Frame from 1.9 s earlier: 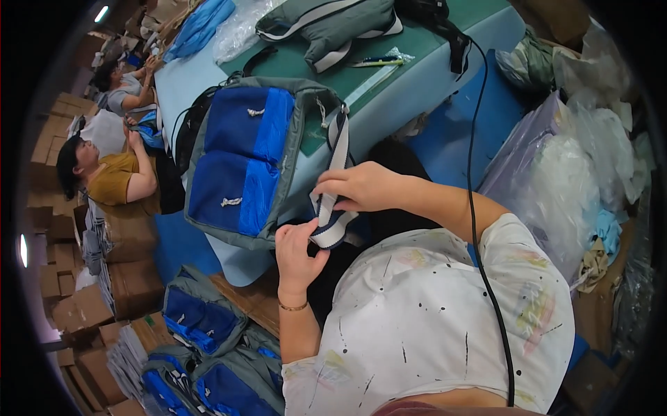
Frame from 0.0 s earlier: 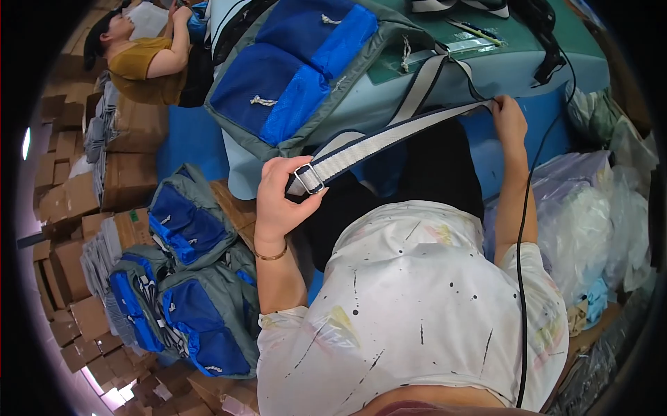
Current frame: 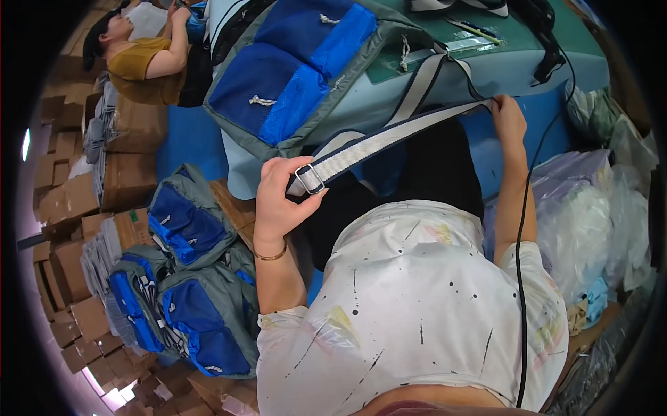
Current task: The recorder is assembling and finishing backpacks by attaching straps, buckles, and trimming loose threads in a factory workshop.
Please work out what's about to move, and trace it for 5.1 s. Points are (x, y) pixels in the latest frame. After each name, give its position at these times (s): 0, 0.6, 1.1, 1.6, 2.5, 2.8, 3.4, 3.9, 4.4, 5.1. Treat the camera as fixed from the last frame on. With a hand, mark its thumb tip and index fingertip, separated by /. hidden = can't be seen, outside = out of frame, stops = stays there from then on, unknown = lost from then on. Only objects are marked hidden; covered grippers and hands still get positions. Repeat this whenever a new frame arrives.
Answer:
blue-handled thread snips: (471, 31) (471, 31) (471, 31) (471, 31) (471, 31) (471, 31) (471, 31) (471, 31) (472, 31) (398, 63)
left hand: (320, 191)/(307, 162) (343, 186)/(332, 160) (337, 212)/(319, 169) (310, 167)/(312, 160) (296, 132)/(294, 121) (347, 194)/(340, 177) (340, 184)/(306, 142) (335, 184)/(311, 144) (315, 186)/(312, 161) (294, 185)/(301, 174)
right hand: (495, 99)/(497, 98) (438, 135)/(434, 116) (350, 197)/(332, 173) (344, 193)/(334, 147) (340, 164)/(330, 128) (335, 183)/(318, 143) (358, 176)/(341, 143) (382, 165)/(390, 144) (465, 33)/(462, 21) (403, 77)/(397, 60)

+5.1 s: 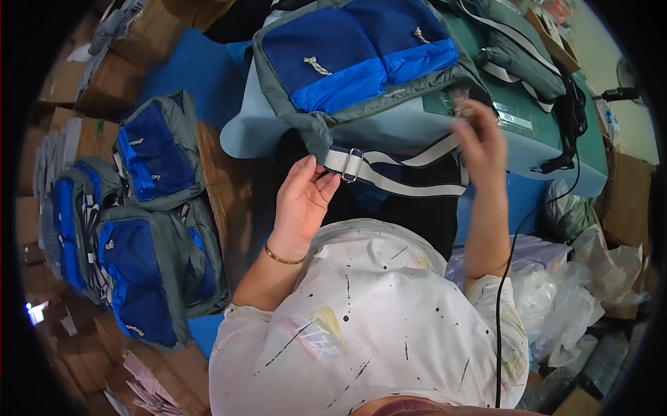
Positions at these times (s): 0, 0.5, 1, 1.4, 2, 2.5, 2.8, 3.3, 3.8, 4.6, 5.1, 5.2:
grey-green and blue bag with striped strap: (367, 64) (370, 63) (369, 64) (366, 67) (367, 67) (364, 67) (366, 67) (364, 72) (358, 69) (380, 112) (377, 141) (368, 138)
blue-handled thread snips: (462, 107) (347, 168) (349, 168) (389, 152) (365, 168) (409, 156) (508, 104) (507, 92) (525, 105) stops
left hand: (305, 164)/(317, 156) (309, 154)/(318, 144) (311, 154)/(317, 144) (311, 159)/(312, 146) (325, 154)/(318, 141) (311, 172)/(300, 151) (314, 175)/(300, 156) (298, 168)/(310, 151) (299, 170)/(309, 149) (424, 98)/(443, 74) (367, 60)/(339, 53) (282, 67)/(265, 77)
right hand: (458, 121)/(460, 104) (362, 180)/(353, 151) (365, 179)/(357, 153) (386, 165)/(394, 133) (368, 187)/(375, 158) (404, 171)/(414, 138) (500, 109)/(508, 98) (508, 96)/(511, 84) (355, 236)/(349, 221) (365, 269)/(363, 249) (459, 194)/(467, 188) (502, 183)/(510, 178)

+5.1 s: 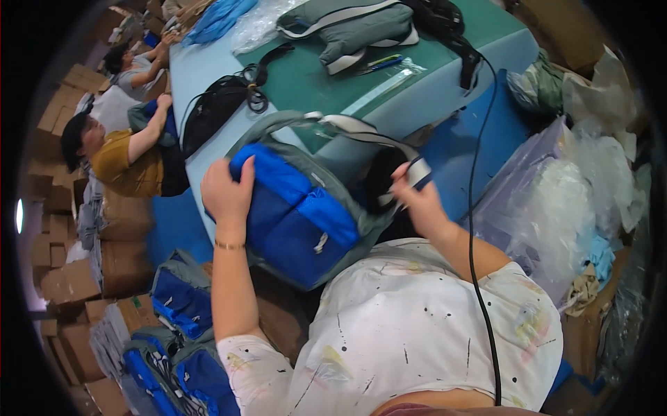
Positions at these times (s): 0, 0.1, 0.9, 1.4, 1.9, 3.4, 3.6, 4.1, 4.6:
grey-green and blue bag with striped strap: (297, 208) (283, 216) (303, 264) (310, 254) (320, 224) (364, 195) (381, 190) (389, 194) (365, 184)
left hand: (250, 160)/(233, 170) (209, 208)/(207, 219) (337, 282)/(298, 234) (300, 234)/(281, 207) (284, 247)/(235, 208) (286, 255)/(260, 251) (312, 256)/(305, 245) (341, 248)/(314, 225) (252, 217)/(234, 196)
right hand: (394, 188)/(398, 177) (413, 149)/(418, 138) (344, 257)/(328, 248) (312, 211)/(259, 179) (308, 186)/(252, 167) (481, 6)/(474, 2) (489, 13)/outside (468, 32)/outside (444, 21)/outside

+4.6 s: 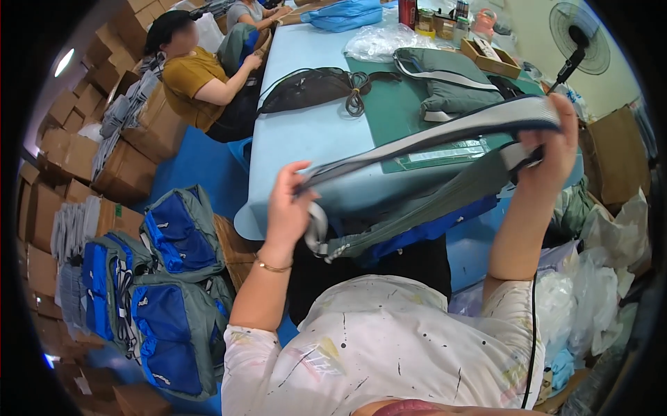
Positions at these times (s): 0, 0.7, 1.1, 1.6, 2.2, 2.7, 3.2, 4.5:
grey-green and blue bag with striped strap: (432, 208) (345, 217) (359, 231) (376, 249) (381, 249) (428, 235) (440, 238) (388, 237)
left hand: (307, 195)/(303, 168) (180, 221)/(192, 201) (212, 230)/(208, 211) (299, 336)/(308, 323) (297, 336)/(309, 333) (256, 297)/(276, 288) (328, 280)/(350, 277) (361, 259)/(368, 269)
right hand: (530, 126)/(534, 91) (473, 152)/(471, 129) (471, 165)/(473, 144) (477, 205)/(477, 191) (430, 266)/(425, 247) (515, 142)/(514, 128) (537, 90)/(525, 74) (343, 293)/(342, 286)

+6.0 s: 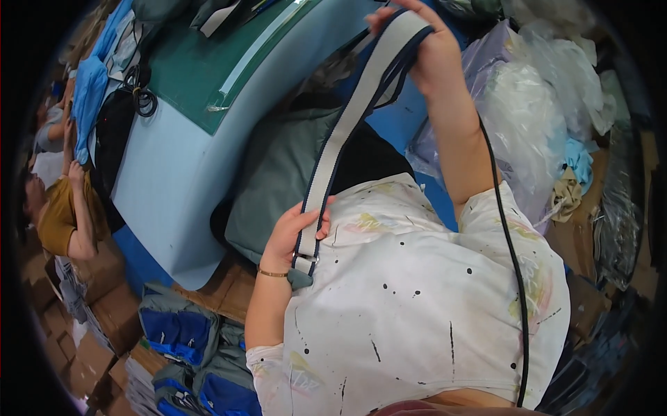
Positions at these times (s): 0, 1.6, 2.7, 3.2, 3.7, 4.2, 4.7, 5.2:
left hand: (317, 210)/(332, 201) (323, 227)/(339, 211) (330, 232)/(338, 226) (333, 222)/(343, 211) (336, 221)/(345, 211) (311, 224)/(320, 208) (316, 220)/(325, 205) (329, 209)/(336, 200)
right hand: (417, 22)/outside (339, 149)/(319, 151) (330, 177)/(314, 163) (497, 196)/(497, 201) (495, 132)/(494, 131) (516, 169)/(516, 167) (455, 105)/(457, 96) (400, 52)/(399, 42)

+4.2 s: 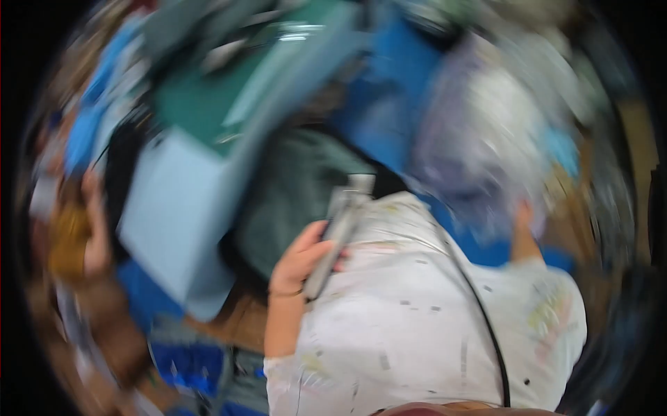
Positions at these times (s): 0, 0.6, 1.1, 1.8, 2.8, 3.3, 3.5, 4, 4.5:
white fastening strip: hidden hidden hidden hidden (363, 228) (348, 228) (354, 232) (347, 237) (323, 238)
left hand: (338, 239)/(342, 225) (343, 235)/(348, 222) (357, 223)/(360, 216) (360, 225)/(365, 216) (311, 221)/(316, 210) (328, 238)/(314, 215) (332, 245)/(314, 218) (331, 245)/(313, 225) (337, 249)/(311, 226)
right hand: (498, 186)/(497, 185) (442, 133)/(444, 125) (393, 86)/(391, 76) (488, 168)/(491, 161) (367, 229)/(363, 232) (347, 227)/(349, 230) (351, 231)/(354, 233) (361, 238)/(354, 241) (336, 251)/(321, 239)

